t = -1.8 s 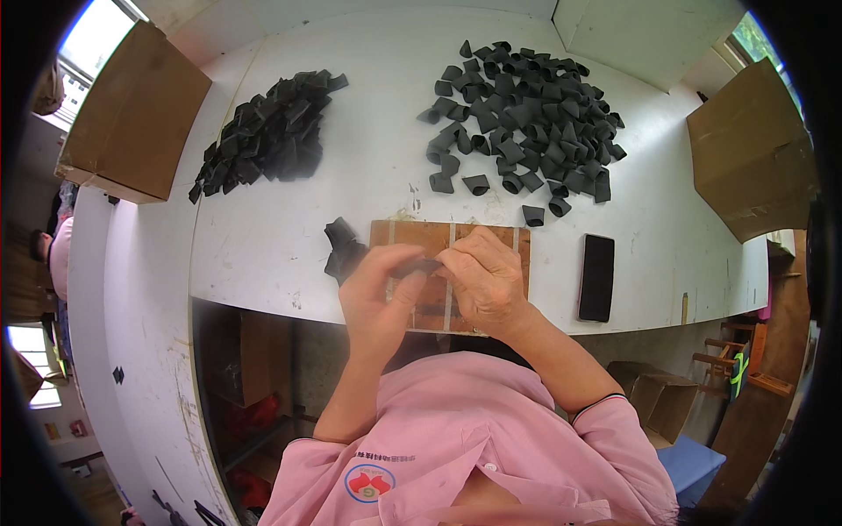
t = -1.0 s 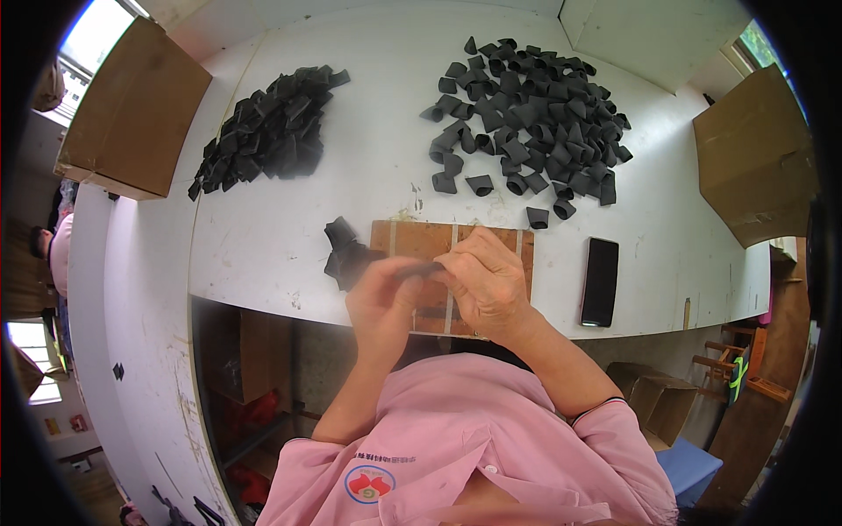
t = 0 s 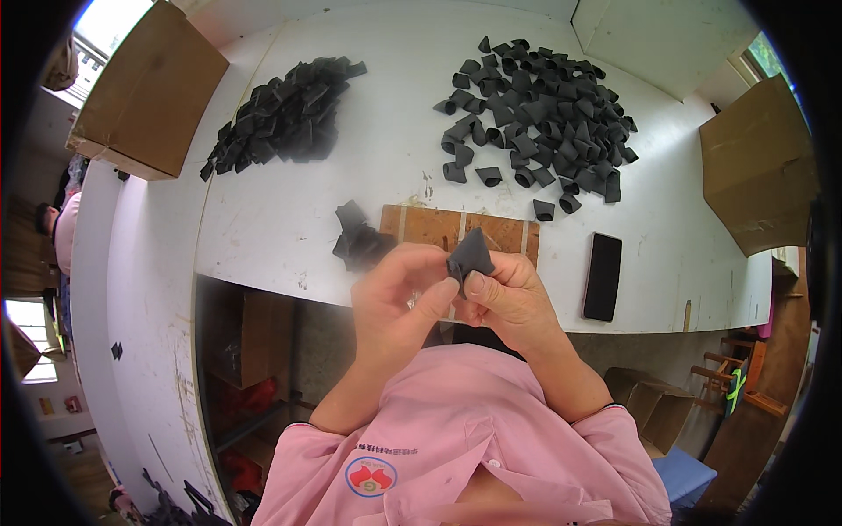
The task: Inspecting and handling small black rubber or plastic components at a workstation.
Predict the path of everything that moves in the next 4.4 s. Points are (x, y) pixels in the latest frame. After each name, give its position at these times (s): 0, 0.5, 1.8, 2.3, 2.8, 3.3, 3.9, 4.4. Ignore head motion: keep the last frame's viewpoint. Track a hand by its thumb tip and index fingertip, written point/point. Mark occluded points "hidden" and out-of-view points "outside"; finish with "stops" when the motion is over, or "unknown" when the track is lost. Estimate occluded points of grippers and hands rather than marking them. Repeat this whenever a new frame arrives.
black fabric sleeve: hidden (374, 279) (374, 279) (386, 288) (397, 296) (443, 309) (460, 304) (447, 278)
left hand: (446, 282)/(441, 261) (449, 292)/(443, 285) (439, 285)/(435, 286) (390, 280)/(378, 267) (393, 270)/(393, 268) (434, 289)/(447, 287) (446, 302)/(446, 299) (449, 297)/(444, 295)
right hand: (474, 272)/(460, 292) (463, 294)/(469, 276) (483, 276)/(479, 271) (489, 258)/(486, 255) (434, 292)/(430, 292) (443, 310)/(441, 289) (463, 281)/(456, 283) (454, 300)/(460, 284)

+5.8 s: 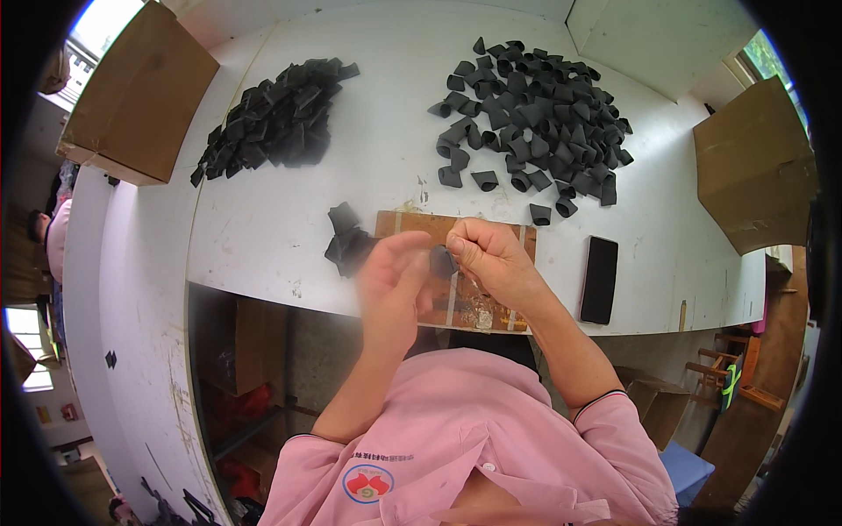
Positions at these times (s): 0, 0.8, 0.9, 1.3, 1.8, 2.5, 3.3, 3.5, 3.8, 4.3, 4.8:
black fabric sleeve: (442, 262) (430, 256) (433, 252) (451, 252) (428, 243) hidden hidden hidden hidden hidden hidden
black fabric sleeve: hidden hidden hidden hidden hidden (432, 281) (445, 295) (448, 293) (450, 276) (443, 286) (444, 258)
left hand: (422, 256)/(423, 234) (413, 262)/(411, 243) (420, 260)/(418, 242) (436, 254)/(439, 242) (399, 250)/(395, 238) (416, 294)/(422, 289) (441, 293)/(440, 291) (442, 301)/(440, 296) (430, 281)/(426, 269) (422, 280)/(424, 271) (422, 255)/(419, 228)
right hand: (450, 242)/(452, 255) (454, 259)/(463, 254) (453, 261)/(462, 254) (455, 262)/(461, 249) (472, 222)/(476, 220) (445, 283)/(438, 295) (449, 314)/(457, 289) (452, 306)/(456, 286) (463, 279)/(463, 268) (458, 274)/(460, 293) (455, 244)/(453, 252)

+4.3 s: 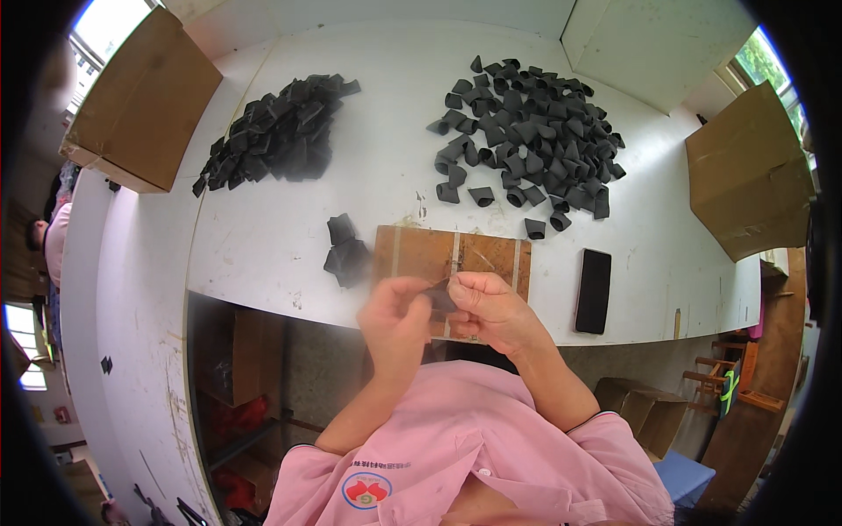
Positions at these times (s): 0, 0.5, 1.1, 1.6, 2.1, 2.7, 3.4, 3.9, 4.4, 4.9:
black fabric sleeve: (441, 299) (441, 272) (419, 267) (446, 264) (418, 274) (454, 276) hidden hidden hidden hidden
black fabric sleeve: (341, 227) (341, 227) (341, 227) (341, 227) (341, 227) (341, 227) (399, 268) (478, 321) (476, 331) (471, 321)
left hand: (420, 293)/(422, 285) (420, 268)/(418, 243) (386, 260)/(398, 261) (435, 270)/(427, 257) (407, 275)/(410, 270) (439, 280)/(439, 270) (393, 276)/(394, 268) (435, 300)/(454, 300) (453, 316)/(459, 316) (435, 303)/(445, 301)
right hand: (455, 287)/(457, 305) (452, 258)/(450, 266) (454, 280)/(458, 269) (444, 284)/(455, 259) (433, 281)/(451, 278) (448, 281)/(452, 267) (432, 316)/(434, 301) (485, 302)/(466, 312) (478, 315)/(467, 328) (472, 305)/(466, 311)

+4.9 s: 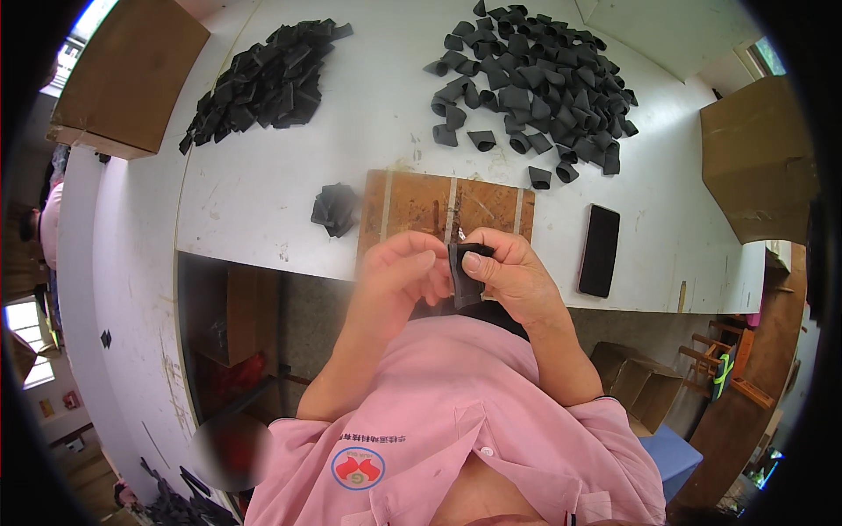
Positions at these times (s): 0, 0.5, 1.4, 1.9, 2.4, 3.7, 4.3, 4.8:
black fabric sleeve: (467, 274) (466, 273) (446, 245) (440, 230) (438, 250) (421, 219) (426, 218) (434, 212)
left hand: (427, 251)/(438, 250) (443, 258)/(445, 258) (424, 240)/(424, 242) (419, 235)/(418, 230) (412, 245)/(413, 236) (384, 209)/(393, 210) (418, 217)/(412, 212) (387, 195)/(377, 187)
right hand: (469, 255)/(461, 262) (461, 254)/(458, 249) (454, 234)/(459, 232) (447, 241)/(449, 234) (452, 244)/(452, 261) (443, 226)/(445, 209) (437, 227)/(438, 214) (472, 196)/(473, 189)

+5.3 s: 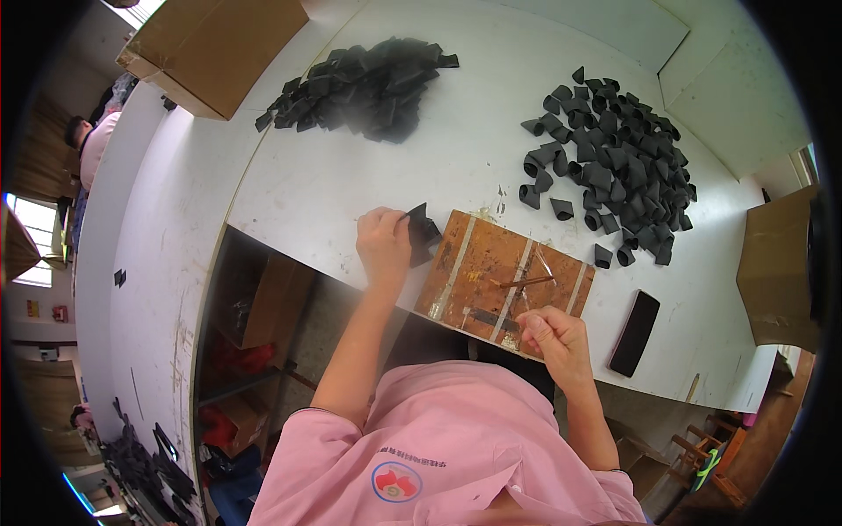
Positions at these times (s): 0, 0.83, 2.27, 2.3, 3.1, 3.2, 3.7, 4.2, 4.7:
black fabric sleeve: (416, 224) (548, 320) (531, 296) (531, 296) (527, 304) (527, 298) (531, 304) (522, 308) (527, 293)
left hand: (405, 222)/(401, 217) (527, 330)/(525, 308) (524, 301)/(525, 303) (523, 302)/(523, 303) (509, 302)/(511, 296) (509, 300)/(513, 294) (519, 305)/(520, 289) (494, 300)/(499, 265) (509, 283)/(524, 247)
right hand: (536, 313)/(523, 322) (562, 305)/(543, 306) (532, 311)/(538, 308) (531, 311)/(538, 307) (535, 309)/(534, 301) (532, 311)/(534, 300) (534, 302)/(538, 296) (540, 298)/(534, 316) (551, 266)/(545, 292)

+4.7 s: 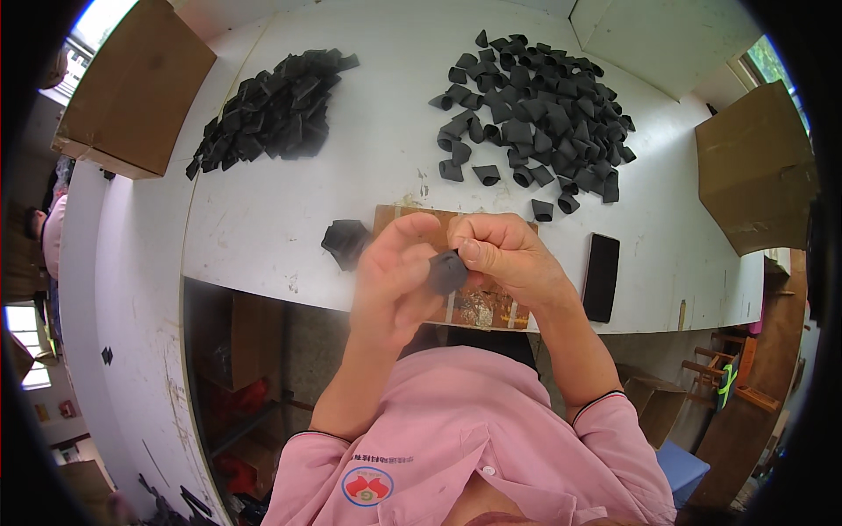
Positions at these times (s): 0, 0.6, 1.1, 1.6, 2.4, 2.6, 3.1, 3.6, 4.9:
black fabric sleeve: (447, 272) (448, 255) (416, 252) (445, 245) (447, 255) (442, 255) (454, 251) (478, 255) (472, 292)
left hand: (425, 267)/(435, 226) (423, 246)/(420, 216) (389, 254)/(394, 238) (418, 252)/(418, 241) (436, 258)/(439, 242) (431, 256)/(437, 241) (440, 252)/(448, 238) (460, 292)/(446, 261) (469, 294)/(468, 282)
right hand: (462, 239)/(467, 266) (454, 240)/(459, 244) (446, 271)/(459, 241) (463, 277)/(465, 234) (453, 269)/(464, 258) (454, 266)/(468, 262) (452, 261)/(463, 256) (498, 265)/(480, 289) (484, 305)/(484, 282)

